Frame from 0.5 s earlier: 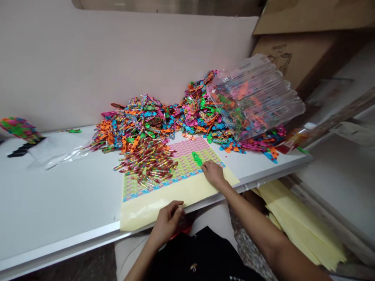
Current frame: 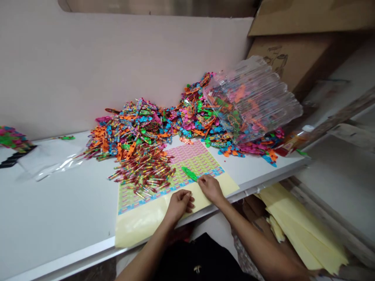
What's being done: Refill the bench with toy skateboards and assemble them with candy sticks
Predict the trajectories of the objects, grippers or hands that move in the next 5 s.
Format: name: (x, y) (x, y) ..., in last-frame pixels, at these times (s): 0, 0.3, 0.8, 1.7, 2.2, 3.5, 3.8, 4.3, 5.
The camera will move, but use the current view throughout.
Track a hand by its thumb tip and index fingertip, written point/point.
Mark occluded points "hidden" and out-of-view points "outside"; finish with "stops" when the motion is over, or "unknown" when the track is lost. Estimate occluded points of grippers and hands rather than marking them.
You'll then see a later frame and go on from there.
green toy skateboard: (190, 173) (191, 156) (179, 136) stops
small bunch of red candy sticks: hidden hidden hidden hidden (157, 196) (184, 193) (185, 187) (177, 178) (169, 176)
left hand: (194, 192)/(192, 195) (192, 194)/(191, 199) (178, 201)/(180, 203) (114, 174)/(114, 174) (161, 189)/(158, 189) (190, 191)/(189, 191) (187, 188)/(190, 192) (177, 173)/(178, 178) (170, 176)/(173, 178)
right hand: (200, 178)/(199, 180) (198, 160)/(197, 162) (189, 134)/(192, 129) (184, 163)/(183, 164) (219, 176)/(217, 176) (215, 177)/(213, 179) (214, 177)/(214, 179) (203, 170)/(203, 171) (174, 180)/(173, 184)

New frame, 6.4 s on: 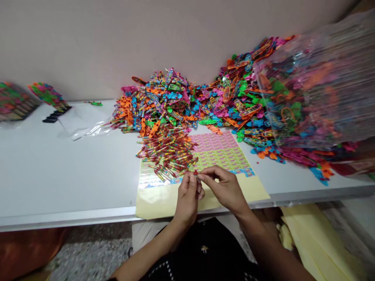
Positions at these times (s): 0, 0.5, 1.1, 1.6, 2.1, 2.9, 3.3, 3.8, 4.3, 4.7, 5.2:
small bunch of red candy sticks: (195, 174) (193, 178) (146, 178) (140, 162) (191, 180) (203, 183) (200, 180) (195, 177) (196, 173) (193, 170) (192, 171)
left hand: (195, 174)/(196, 179) (188, 176)/(194, 184) (150, 171)/(151, 174) (144, 170)/(145, 168) (198, 181)/(196, 181) (207, 185)/(208, 183) (206, 181)/(203, 177) (203, 176)/(198, 176) (205, 170)/(200, 169) (201, 168)/(198, 169) (200, 169)/(198, 171)
right hand: (200, 175)/(200, 176) (193, 180)/(195, 169) (201, 169)/(199, 165) (217, 175)/(214, 175) (251, 176)/(248, 175) (255, 175)/(251, 174) (273, 169)/(272, 172) (259, 173)/(259, 173) (217, 171)/(213, 167) (208, 174)/(202, 167) (205, 175)/(199, 168)

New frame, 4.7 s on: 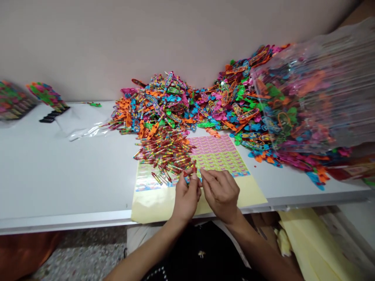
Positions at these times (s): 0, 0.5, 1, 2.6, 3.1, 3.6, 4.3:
small bunch of red candy sticks: (191, 173) (190, 174) (187, 175) hidden (153, 186) (131, 200) (137, 207)
right hand: (205, 177)/(200, 170) (203, 178)/(197, 171) (204, 178)/(197, 168) (169, 180)/(169, 181) (169, 170)/(165, 166) (155, 180)/(153, 178) (142, 186)/(140, 189)

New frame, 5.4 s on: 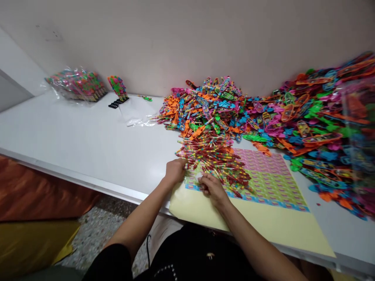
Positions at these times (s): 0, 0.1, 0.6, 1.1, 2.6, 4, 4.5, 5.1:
small bunch of red candy sticks: (185, 165) (186, 164) (179, 163) (188, 174) (184, 174) (172, 161) (170, 141) (169, 180)
left hand: (182, 168)/(188, 163) (184, 167)/(188, 164) (185, 162)/(187, 165) (195, 169)/(194, 173) (191, 169)/(193, 177) (182, 161)/(179, 163) (177, 139)/(173, 145) (174, 176)/(174, 182)
right hand: (199, 177)/(202, 180) (203, 176)/(207, 179) (207, 168)/(204, 169) (199, 170)/(197, 170) (196, 171)/(193, 170) (195, 166)/(194, 162) (197, 182)/(194, 184) (188, 187)/(189, 186)

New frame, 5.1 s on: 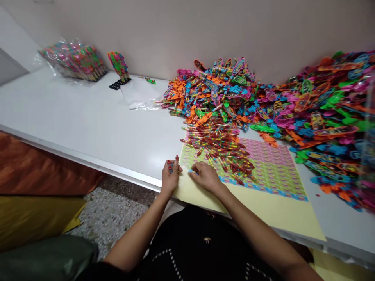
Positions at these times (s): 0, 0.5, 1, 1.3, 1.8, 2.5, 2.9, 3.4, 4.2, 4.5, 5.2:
small bunch of red candy sticks: (173, 165) (174, 166) (174, 164) (174, 164) (183, 165) (186, 165) (186, 165) (184, 165) (186, 164) (186, 164) (187, 168)
left hand: (178, 160)/(178, 167) (179, 162)/(180, 167) (178, 161)/(180, 166) (179, 160)/(180, 167) (191, 159)/(191, 160) (194, 160)/(194, 159) (194, 160)/(194, 159) (189, 158)/(192, 165) (195, 160)/(195, 164) (195, 159)/(196, 164) (200, 166)/(201, 170)
right hand: (191, 172)/(192, 171) (191, 173)/(191, 174) (193, 173)/(195, 173) (204, 162)/(204, 165) (198, 162)/(194, 155) (200, 163)/(195, 156) (199, 163)/(194, 157) (200, 159)/(201, 147) (196, 155)/(197, 160) (195, 157)/(196, 148) (190, 163)/(194, 159)

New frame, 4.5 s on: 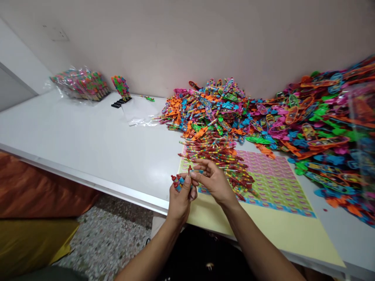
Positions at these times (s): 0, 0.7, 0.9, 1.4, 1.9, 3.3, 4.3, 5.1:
small bunch of red candy sticks: (182, 180) (183, 185) (184, 182) (185, 183) (185, 185) (162, 178) (162, 185) (165, 191)
left hand: (191, 176)/(193, 180) (197, 182)/(199, 186) (196, 182)/(197, 186) (200, 187)/(196, 187) (194, 182)/(196, 185) (168, 169)/(167, 175) (167, 179)/(167, 183) (169, 184)/(169, 187)
right hand: (192, 173)/(193, 163) (186, 180)/(191, 175) (188, 178)/(182, 176) (186, 178)/(184, 179) (188, 176)/(188, 184) (183, 194)/(185, 186) (180, 181)/(181, 180) (180, 180)/(181, 183)

